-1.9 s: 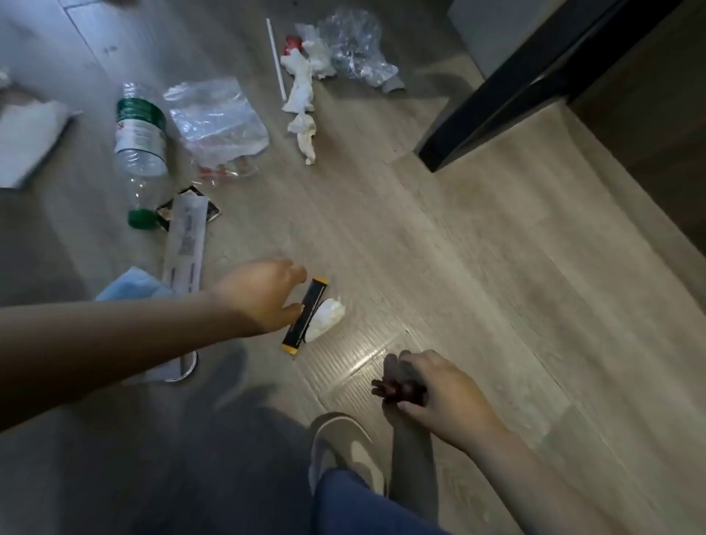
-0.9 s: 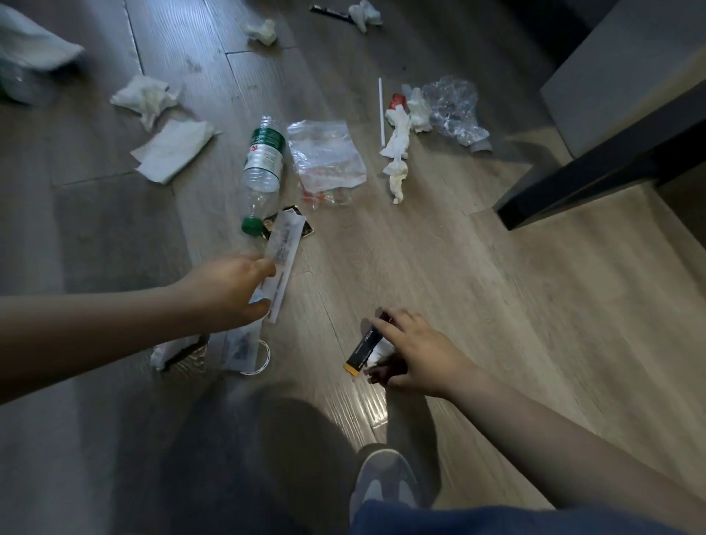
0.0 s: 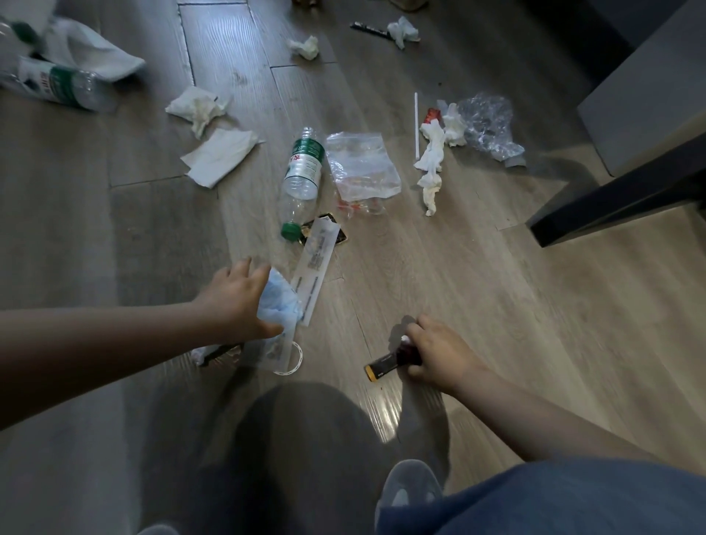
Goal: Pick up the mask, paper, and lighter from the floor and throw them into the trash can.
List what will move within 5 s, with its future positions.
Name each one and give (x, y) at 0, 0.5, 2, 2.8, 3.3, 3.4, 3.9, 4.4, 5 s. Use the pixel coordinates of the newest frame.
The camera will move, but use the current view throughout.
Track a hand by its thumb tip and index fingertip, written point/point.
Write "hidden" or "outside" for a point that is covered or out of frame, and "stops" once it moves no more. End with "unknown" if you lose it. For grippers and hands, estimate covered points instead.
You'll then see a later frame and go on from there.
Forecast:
black stick packet with orange ends: (389, 363) (384, 326) (384, 310) stops
blue face mask with paper wrappers: (279, 302) (282, 305) (311, 300) (331, 304) (333, 300) (333, 300) (333, 300) (340, 311) (341, 314)
left hand: (286, 329)/(270, 260) (288, 351)/(286, 266) (338, 285)/(326, 239) (338, 356)/(322, 266) (282, 375)/(315, 293) (291, 360)/(315, 282) (305, 328)/(346, 250) (313, 325)/(349, 269) (300, 334)/(284, 269)
right hand: (407, 364)/(408, 341) (401, 337)/(404, 324) (393, 327)/(397, 314) stops

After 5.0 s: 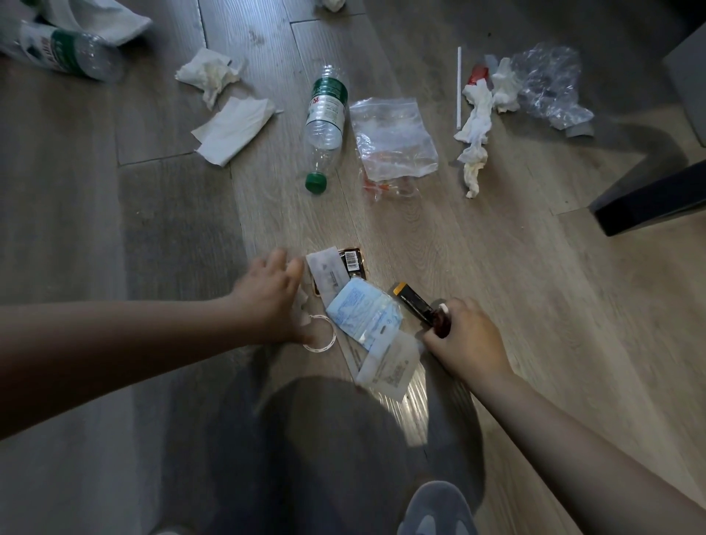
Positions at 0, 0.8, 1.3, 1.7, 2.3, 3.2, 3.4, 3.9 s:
black stick packet with orange ends: (418, 306) (421, 304) (445, 306) (447, 306) (446, 305) (635, 150) hidden hidden
blue face mask with paper wrappers: (364, 312) (370, 316) (390, 323) (383, 298) (389, 297) outside hidden hidden
left hand: (318, 334)/(302, 260) (330, 300)/(324, 295) (404, 363)/(385, 262) (387, 331)/(376, 262) (378, 322)/(381, 284) (424, 66)/(416, 51) unknown
right hand: (424, 329)/(429, 309) (425, 328)/(433, 314) (448, 333)/(456, 332) (449, 332)/(457, 333) (450, 331)/(458, 333) (633, 210)/(662, 231) unknown

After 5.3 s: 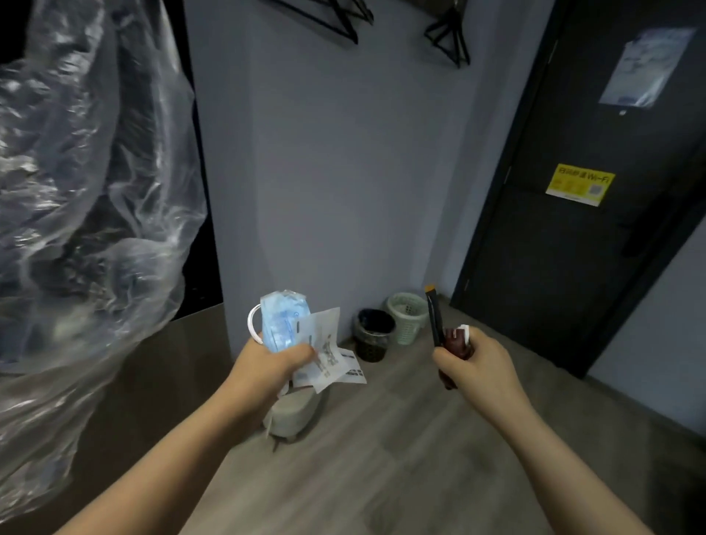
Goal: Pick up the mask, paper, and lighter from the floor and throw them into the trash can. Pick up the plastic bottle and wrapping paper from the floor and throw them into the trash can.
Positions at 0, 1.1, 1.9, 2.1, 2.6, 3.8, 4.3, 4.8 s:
black stick packet with orange ends: (436, 322) (448, 234) (424, 237) (419, 245) (407, 272) (387, 298) hidden hidden
blue face mask with paper wrappers: (288, 322) (373, 239) (376, 251) (374, 260) (367, 301) (376, 323) stops
left hand: (314, 354)/(317, 343) (395, 230)/(394, 226) (394, 234)/(391, 234) (393, 241)/(390, 243) (383, 284)/(380, 284) (373, 306)/(369, 310) (366, 307)/(363, 308) (370, 255)/(364, 257)
right hand: (436, 353)/(443, 358) (448, 242)/(452, 244) (424, 240)/(427, 241) (421, 247)/(423, 249) (410, 276)/(414, 276) (391, 302)/(394, 303) (386, 301)/(386, 300) (381, 250)/(377, 249)

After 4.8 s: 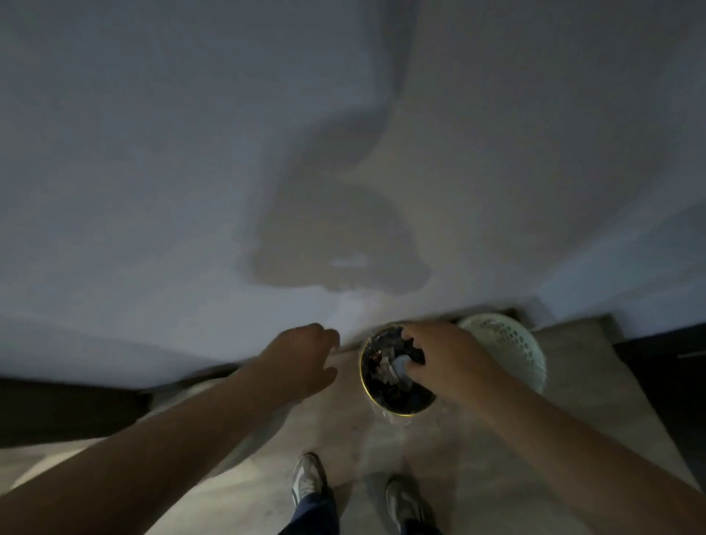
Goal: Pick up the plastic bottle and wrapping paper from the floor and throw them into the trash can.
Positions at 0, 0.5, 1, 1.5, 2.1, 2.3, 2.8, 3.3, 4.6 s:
left hand: (343, 363)/(338, 340) outside unknown
right hand: (403, 353)/(399, 330) (150, 401)/(63, 264) unknown

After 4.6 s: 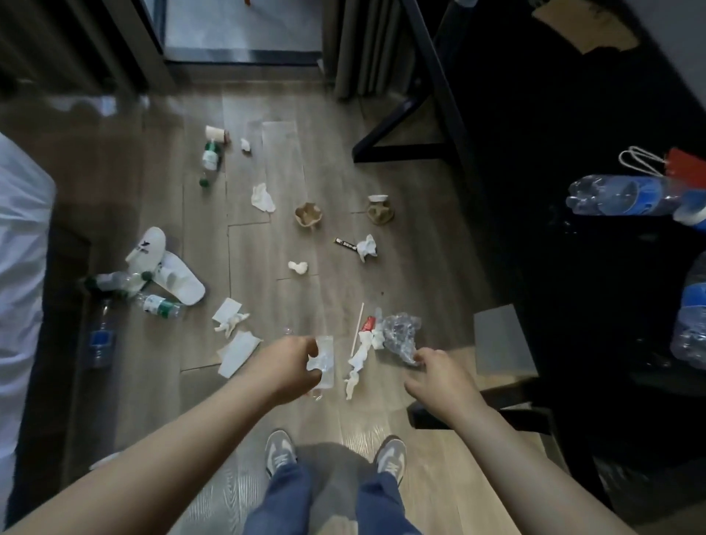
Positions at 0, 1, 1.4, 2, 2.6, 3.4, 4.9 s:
bunch of crumpled clear wrap, tissue, red wrapper and straw: (394, 335) (394, 335) (395, 329) (387, 329) (379, 319) (374, 314) (376, 313)
left hand: (319, 367)/(319, 358) (352, 339)/(351, 329) (354, 347)/(354, 337) (339, 347)/(338, 338) (335, 343)/(334, 334) (330, 338)/(328, 331) (331, 338)/(326, 334)
right hand: (407, 378)/(410, 355) (379, 336)/(398, 318) (382, 336)/(405, 313) (362, 344)/(387, 322) (350, 333)/(375, 314) (343, 324)/(374, 308) (351, 319)/(373, 311)

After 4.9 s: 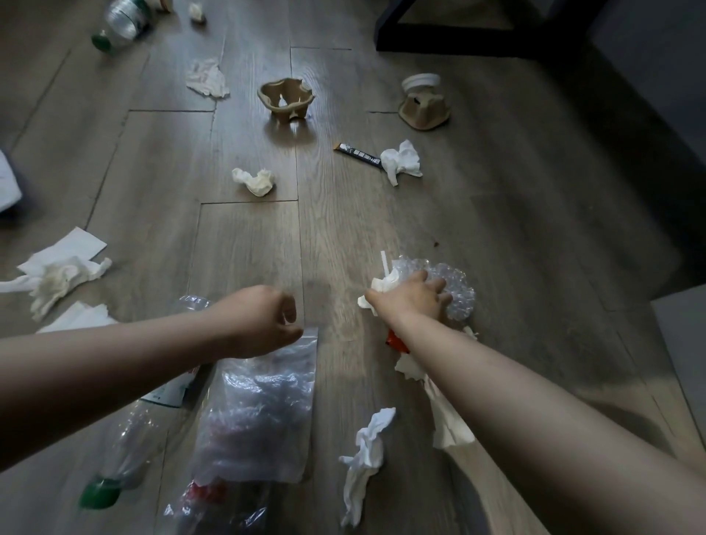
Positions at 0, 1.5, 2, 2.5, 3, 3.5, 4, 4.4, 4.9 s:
clear plastic bottle with green label and cap: (150, 403) (136, 412) (158, 426) (232, 329) hidden hidden hidden hidden hidden
bunch of crumpled clear wrap, tissue, red wrapper and straw: (422, 289) (389, 321) (385, 331) (435, 238) hidden hidden hidden hidden hidden
left hand: (306, 325)/(295, 317) (211, 359)/(159, 285) (225, 372)/(202, 348) (287, 248)/(256, 234) unknown
right hand: (365, 290)/(419, 279) (365, 344)/(368, 339) (361, 359)/(367, 352) (400, 255)/(401, 249) unknown

